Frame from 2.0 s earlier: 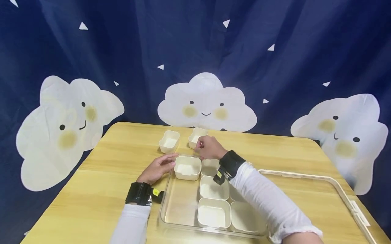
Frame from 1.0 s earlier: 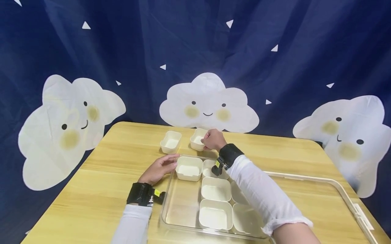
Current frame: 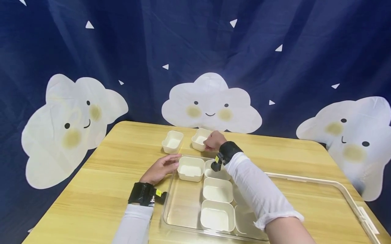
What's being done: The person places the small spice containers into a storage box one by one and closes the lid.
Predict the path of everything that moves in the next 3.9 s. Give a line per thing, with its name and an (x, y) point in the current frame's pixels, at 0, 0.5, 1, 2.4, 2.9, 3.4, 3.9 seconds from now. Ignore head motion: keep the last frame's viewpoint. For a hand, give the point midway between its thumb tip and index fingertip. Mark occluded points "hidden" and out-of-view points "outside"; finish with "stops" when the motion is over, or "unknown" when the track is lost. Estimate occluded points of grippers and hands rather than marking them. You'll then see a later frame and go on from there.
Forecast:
right hand: (203, 144) (207, 144) (210, 143) (211, 144) (211, 144) (212, 140) (213, 138)

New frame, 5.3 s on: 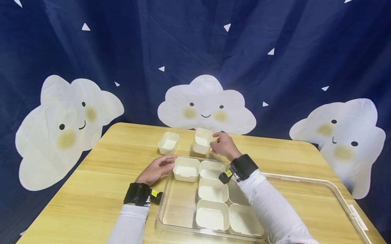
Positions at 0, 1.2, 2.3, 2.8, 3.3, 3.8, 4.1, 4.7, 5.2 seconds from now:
small white spice container: (202, 141) (199, 146) (196, 154) (194, 158) (193, 161) (191, 165) (190, 169) (187, 175) (185, 180)
right hand: (211, 140) (208, 143) (207, 151) (204, 153) (202, 154) (200, 157) (199, 160) (196, 165) (192, 170)

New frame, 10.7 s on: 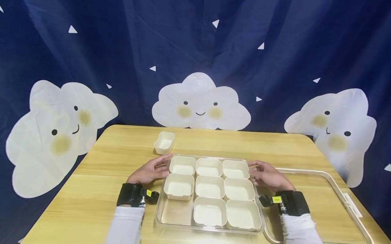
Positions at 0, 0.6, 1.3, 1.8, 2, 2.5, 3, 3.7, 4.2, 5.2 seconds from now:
small white spice container: (164, 142) (164, 142) (164, 142) (160, 143) (159, 144) (157, 142) (157, 140) (163, 143) stops
clear plastic storage box: (210, 192) (207, 184) stops
left hand: (170, 164) (165, 154) (164, 153) (160, 154) (158, 153) (155, 151) (152, 149) (155, 150) (155, 151) (151, 153)
right hand: (247, 169) (245, 162) stops

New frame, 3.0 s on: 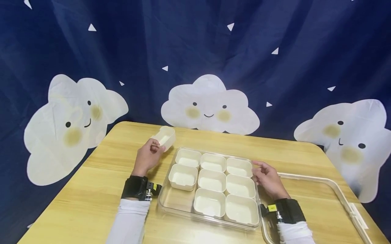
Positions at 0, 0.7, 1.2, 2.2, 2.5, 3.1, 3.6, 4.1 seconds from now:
small white spice container: (164, 138) (171, 143) (173, 144) (172, 143) (173, 143) (173, 142) (174, 150) (174, 154)

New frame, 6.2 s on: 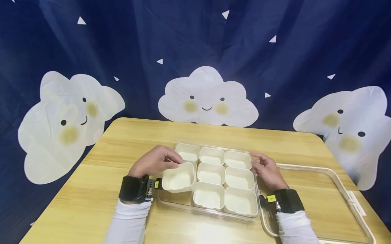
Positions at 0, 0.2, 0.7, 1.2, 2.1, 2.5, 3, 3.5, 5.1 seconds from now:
small white spice container: (179, 178) (180, 180) (181, 181) (180, 180) (178, 183) (178, 187) stops
left hand: (179, 167) (181, 168) (177, 168) (173, 169) (168, 173) (169, 174) (170, 175) (171, 175) (174, 171)

